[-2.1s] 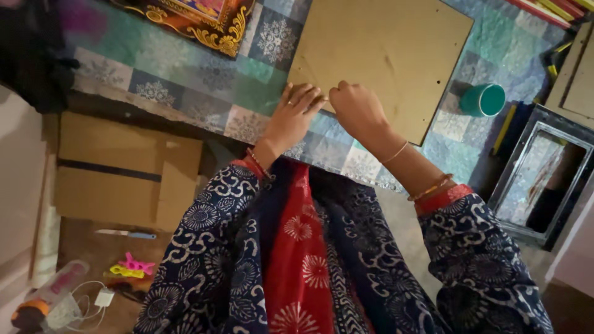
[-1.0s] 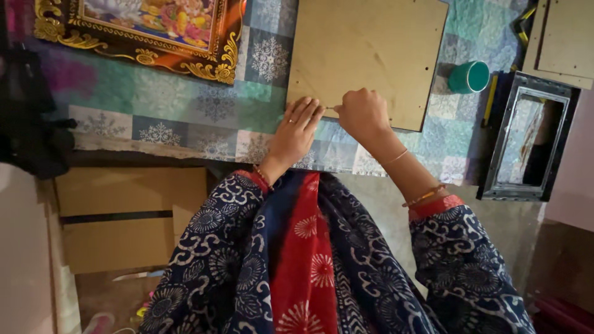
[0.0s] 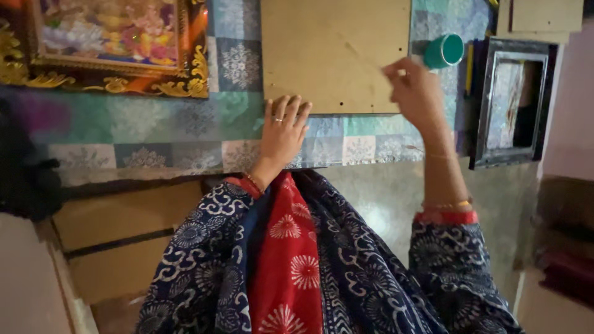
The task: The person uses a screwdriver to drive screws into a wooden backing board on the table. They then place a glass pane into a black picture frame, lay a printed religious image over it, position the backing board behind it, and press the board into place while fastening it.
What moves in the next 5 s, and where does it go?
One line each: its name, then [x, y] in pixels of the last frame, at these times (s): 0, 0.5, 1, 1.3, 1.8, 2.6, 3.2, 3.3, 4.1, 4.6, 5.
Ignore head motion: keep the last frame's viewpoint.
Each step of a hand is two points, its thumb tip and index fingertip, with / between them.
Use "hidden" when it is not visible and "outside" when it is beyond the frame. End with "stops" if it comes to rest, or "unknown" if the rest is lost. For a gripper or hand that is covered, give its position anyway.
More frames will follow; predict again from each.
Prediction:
small screwdriver: [390, 71] [385, 135] [373, 137] [369, 131] [367, 128] [368, 127] [368, 126] [368, 125] [362, 117] [358, 115] [359, 113]
ornate picture frame with wooden backing board: [336, 42] [318, 50] [304, 51] [304, 48] [309, 50] stops
left hand: [307, 128]/[308, 103] [322, 144]/[329, 119] [336, 142]/[347, 115] [333, 139]/[345, 113] [333, 137]/[345, 114] [335, 136]/[347, 114] [336, 135]/[348, 114] [336, 135]/[348, 114] [335, 133]/[346, 112] stops
right hand: [389, 72]/[388, 73] [382, 134]/[385, 129] [368, 136]/[371, 131] [366, 131]/[368, 126] [363, 127]/[366, 126] [365, 122]/[367, 122] [364, 124]/[367, 123] [366, 121]/[368, 124] [366, 118]/[365, 114] [357, 117]/[367, 120] [366, 116]/[364, 114]

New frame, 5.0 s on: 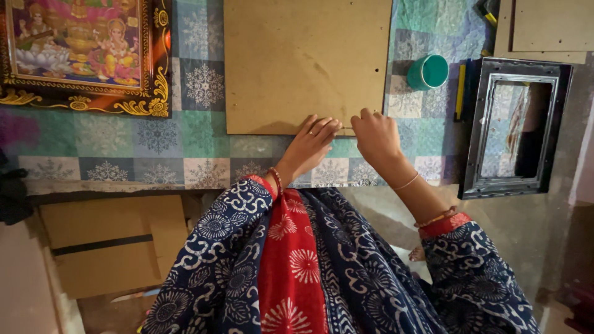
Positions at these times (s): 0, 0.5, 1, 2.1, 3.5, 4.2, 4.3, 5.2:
small screwdriver: [355, 128] [354, 129] [353, 129] [376, 147] [361, 19] [360, 19] [358, 19] [356, 16]
ornate picture frame with wooden backing board: [307, 60] [305, 64] [303, 63] [292, 77] [299, 82] stops
left hand: [329, 149]/[339, 125] [328, 149]/[336, 124] [325, 149]/[334, 122] [223, 106]/[206, 93] [227, 116]/[215, 109] stops
right hand: [362, 131]/[359, 129] [351, 131]/[361, 133] [352, 130]/[365, 136] [367, 153]/[386, 140] [370, 22]/[359, 18] [368, 21]/[358, 18] [367, 23]/[357, 18] [362, 15]/[357, 17]

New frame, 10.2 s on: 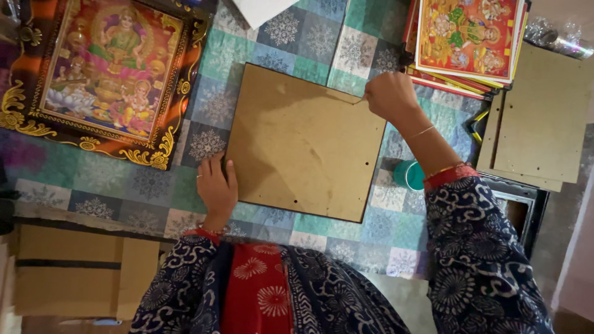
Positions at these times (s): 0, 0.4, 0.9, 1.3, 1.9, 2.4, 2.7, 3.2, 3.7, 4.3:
small screwdriver: [365, 98] [374, 106] [366, 101] [364, 100] [398, 218] stops
ornate picture frame with wooden backing board: [305, 143] [306, 143] [307, 143] [307, 144] [306, 143] [305, 135] [351, 83] [382, 136] [395, 100] [432, 69]
left hand: [230, 161]/[223, 152] [232, 157]/[224, 148] [231, 155]/[222, 146] [230, 157]/[222, 148] [253, 155]/[215, 132] [242, 143]/[235, 129] [248, 143]/[238, 122] [273, 166]/[276, 173] [277, 105]/[298, 106] [356, 72]/[348, 53]
right hand: [367, 96]/[375, 97] [369, 94]/[380, 101] [370, 102]/[371, 103] [361, 100]/[369, 99] [362, 180]/[370, 170] [368, 145]/[361, 146] [418, 116]/[384, 106] [472, 107]/[450, 93] [444, 136]/[440, 127] [445, 125]/[445, 125]

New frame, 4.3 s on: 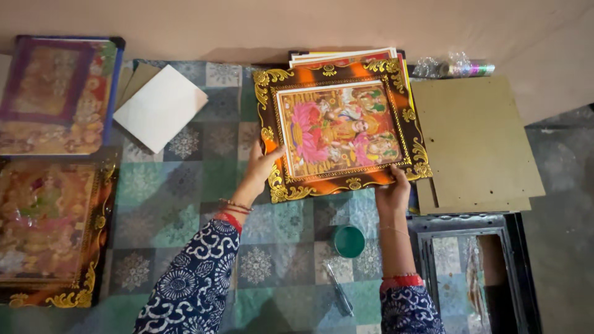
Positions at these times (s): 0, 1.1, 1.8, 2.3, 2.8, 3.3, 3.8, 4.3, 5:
ornate picture frame with wooden backing board: [340, 128] [336, 108] [343, 101] stops
black picture frame: [471, 286] [471, 286] [469, 284] [494, 302] [217, 285] [245, 230] [230, 246] stops
left hand: [285, 145]/[276, 129] [260, 130]/[260, 124] [230, 211]/[233, 203] [258, 227]/[267, 215] [148, 280]/[161, 256] [205, 254]/[199, 234] [66, 153]/[73, 150] [35, 88]/[44, 90] outside
right hand: [395, 164]/[394, 163] [415, 261]/[433, 260] [394, 277]/[423, 269] [429, 304]/[455, 300] [273, 303]/[261, 279] [274, 275]/[275, 246] [249, 226]/[252, 209] [253, 254]/[255, 241] [277, 238]/[280, 225]

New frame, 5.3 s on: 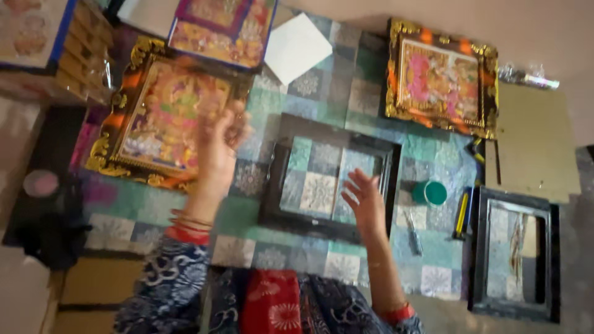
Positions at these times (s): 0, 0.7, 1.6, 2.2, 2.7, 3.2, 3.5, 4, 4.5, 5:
clear glass pane: [278, 153] [328, 181] [328, 177] [329, 178] [329, 178] [329, 177] [330, 177] [330, 179] [337, 186] [337, 186]
left hand: [228, 114]/[220, 95] [277, 178]/[275, 166] [279, 181]/[277, 171] [279, 186]/[275, 175] [278, 187]/[274, 175] [278, 188]/[274, 176] [278, 188]/[273, 174] [273, 192]/[270, 177] [340, 155]/[330, 135] [391, 114]/[386, 109]
right hand: [374, 179]/[357, 170] [370, 187]/[370, 173] [366, 176]/[375, 169] [364, 179]/[374, 171] [363, 180]/[371, 177] [363, 179]/[373, 170] [363, 180]/[372, 170] [362, 185]/[371, 175] [423, 160]/[425, 152] [452, 140]/[451, 138]

